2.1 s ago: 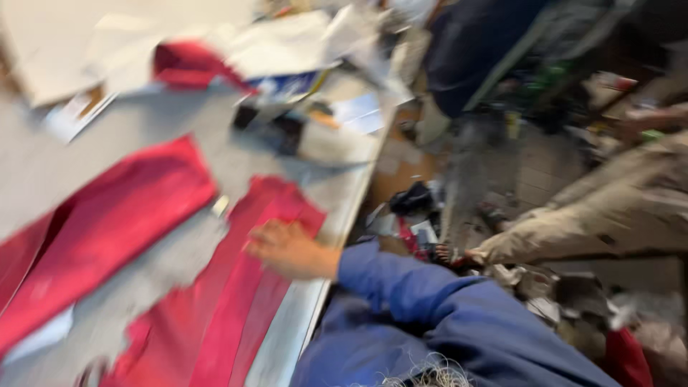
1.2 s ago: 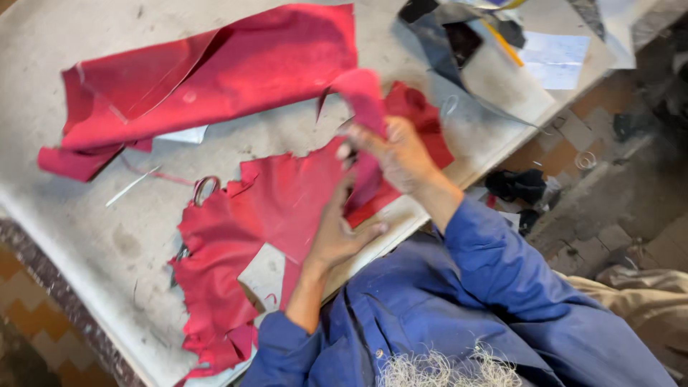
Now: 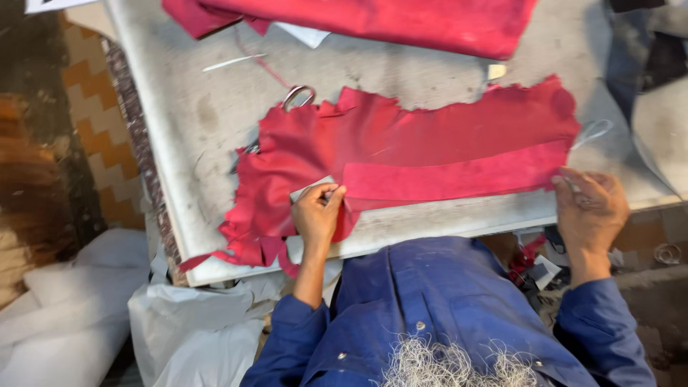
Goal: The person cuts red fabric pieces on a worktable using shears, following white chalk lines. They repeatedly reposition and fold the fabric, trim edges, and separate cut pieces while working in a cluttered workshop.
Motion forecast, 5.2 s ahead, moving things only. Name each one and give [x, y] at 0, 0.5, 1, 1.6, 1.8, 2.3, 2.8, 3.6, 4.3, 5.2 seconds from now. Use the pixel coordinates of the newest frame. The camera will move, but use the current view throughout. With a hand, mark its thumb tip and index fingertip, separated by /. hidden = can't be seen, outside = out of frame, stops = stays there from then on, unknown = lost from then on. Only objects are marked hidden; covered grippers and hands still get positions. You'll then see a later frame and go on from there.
pink-red suede strip: [457, 177] [445, 180] [448, 182] [443, 176] stops
ragged red leather hide: [360, 145] [360, 145] [360, 145] [360, 145] [344, 137] [335, 136] stops
red-handled shears: [295, 102] [295, 102] [295, 102] [295, 102] [295, 102] [301, 91] [342, 47] [662, 146] [621, 128] [586, 133]
left hand: [342, 189]/[333, 188] [341, 187]/[334, 188] [338, 186]/[331, 188] [348, 225]/[338, 217] [361, 230]/[349, 222] [374, 243]/[363, 232] [387, 228]/[377, 214] [510, 169]/[431, 171] stops
right hand: [557, 183]/[561, 174] [561, 187]/[567, 179] [567, 189]/[576, 177] [472, 119]/[468, 108] [410, 101]/[403, 96] [315, 87]/[296, 76] [366, 72]/[380, 64] outside [668, 147]/outside [622, 160]/[646, 145]

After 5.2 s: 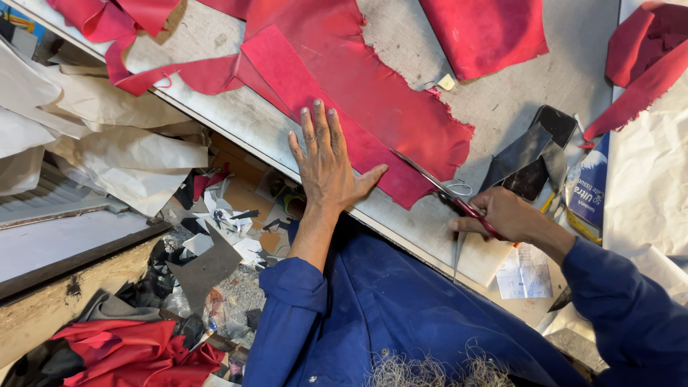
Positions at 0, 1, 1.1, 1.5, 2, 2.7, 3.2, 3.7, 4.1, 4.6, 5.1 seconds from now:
pink-red suede strip: [339, 131] [347, 135] [347, 135] [337, 129] [331, 125] [321, 119] [317, 113] [316, 106] [318, 107] [318, 109] [315, 104]
red-handled shears: [449, 196] [415, 173] [412, 169] [412, 168] [391, 155] [366, 133] [343, 109] [327, 89] [356, 58] [333, 12] [326, 6]
left hand: [385, 169]/[328, 109] [359, 140]/[329, 104] [338, 133]/[326, 97] [329, 133]/[292, 74] [330, 135]/[282, 71] [330, 135]/[284, 72] stops
right hand: [450, 226]/[470, 231] [412, 203]/[443, 205] [413, 202]/[444, 205] [412, 201]/[442, 204] [391, 183]/[411, 195] [365, 162]/[383, 177] [343, 136]/[362, 157] [329, 119]/[351, 139] [380, 80]/[393, 89] [367, 23]/[374, 8] [366, 31]/[385, 11]

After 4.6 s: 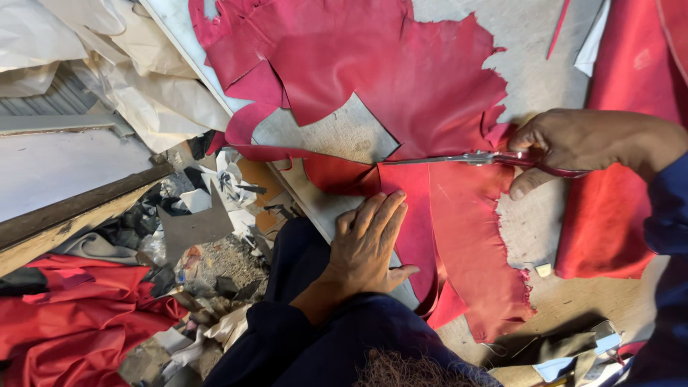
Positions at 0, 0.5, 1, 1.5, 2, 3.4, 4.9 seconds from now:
pink-red suede strip: [416, 236] [416, 233] [418, 256] [418, 256] [414, 253] [473, 224] [469, 229]
ragged red leather hide: [425, 113] [425, 113] [439, 123] [404, 92] [338, 27] [310, 2] [306, 3]
red-handled shears: [480, 158] [477, 149] [511, 333] [538, 373] stops
red leather strip with notched end: hidden hidden [447, 308] [447, 308] [430, 262] [453, 233] [476, 234]
left hand: [414, 272]/[401, 203] [414, 270]/[404, 204] [483, 249]/[504, 224] [495, 146]/[501, 135] [401, 200]/[431, 174] [503, 82]/[517, 31] [458, 219]/[488, 170]
right hand: [511, 197]/[521, 172] [504, 198]/[531, 187] [481, 341]/[477, 342] [472, 366]/[502, 365] [418, 312]/[450, 300] [466, 302]/[489, 298] [429, 326]/[443, 322]

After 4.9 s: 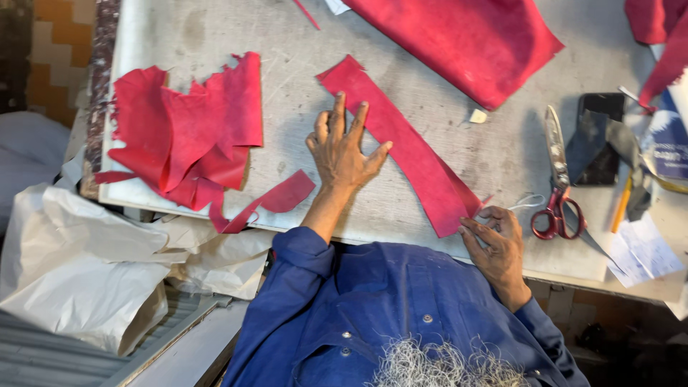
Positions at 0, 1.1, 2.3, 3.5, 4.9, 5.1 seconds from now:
pink-red suede strip: [406, 145] [402, 137] [399, 136] [395, 134] [416, 121] [416, 121]
red-handled shears: [560, 183] [507, 315] [491, 253] [467, 210] [563, 109] [563, 109]
large red leather panel: [462, 38] [462, 38] [462, 38] [462, 38] outside outside
left hand: [390, 147]/[365, 105] [430, 203]/[418, 148] [432, 203]/[419, 147] [433, 203]/[420, 145] outside outside
right hand: [461, 232]/[464, 219] [522, 332]/[503, 338] [481, 281]/[497, 292] [460, 244]/[492, 254] [522, 24]/[531, 10] outside

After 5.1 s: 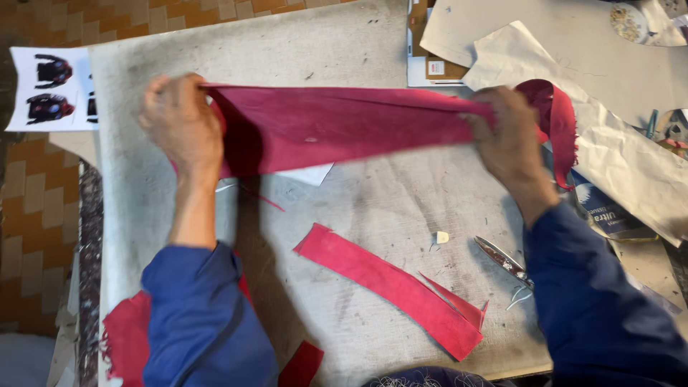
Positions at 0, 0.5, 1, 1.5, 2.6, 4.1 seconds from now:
pink-red suede strip: [392, 284] [392, 284] [392, 284] [375, 275] [366, 195] [297, 71]
large red leather panel: [339, 124] [372, 218] [367, 203] [362, 185] [363, 167] [311, 81]
red leather strip with notched end: hidden hidden hidden [386, 274] [366, 216] [312, 79]
left hand: [197, 92]/[204, 84] [275, 322]/[277, 311] [239, 237]/[235, 224] [327, 239]/[315, 210] [300, 213]/[290, 201] [226, 93]/[190, 96]
right hand: [466, 120]/[475, 107] [525, 236]/[517, 228] [504, 167]/[506, 150] [435, 312]/[448, 297] [437, 179]/[446, 166] [409, 83]/[416, 48]

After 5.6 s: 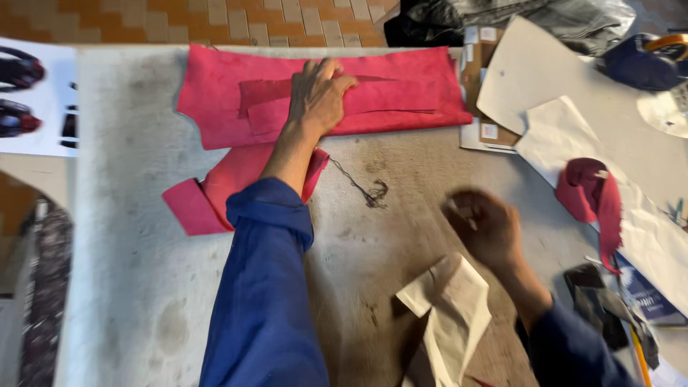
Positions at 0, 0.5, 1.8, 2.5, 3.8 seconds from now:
pink-red suede strip: [353, 101] [353, 115] stops
large red leather panel: [328, 95] [318, 113] stops
red leather strip with notched end: [346, 82] [272, 105] stops
small piece of tailor's chalk: [451, 204] [375, 96] [374, 95] [360, 92] [346, 102]
left hand: [347, 83]/[361, 80] [351, 108]/[360, 88] [356, 114]/[361, 86] [349, 118]/[351, 86] [344, 124]/[359, 89]
right hand: [446, 208]/[452, 198] [374, 97]/[377, 93] [378, 99]/[378, 93] [364, 96]/[366, 92] [355, 106]/[354, 102]

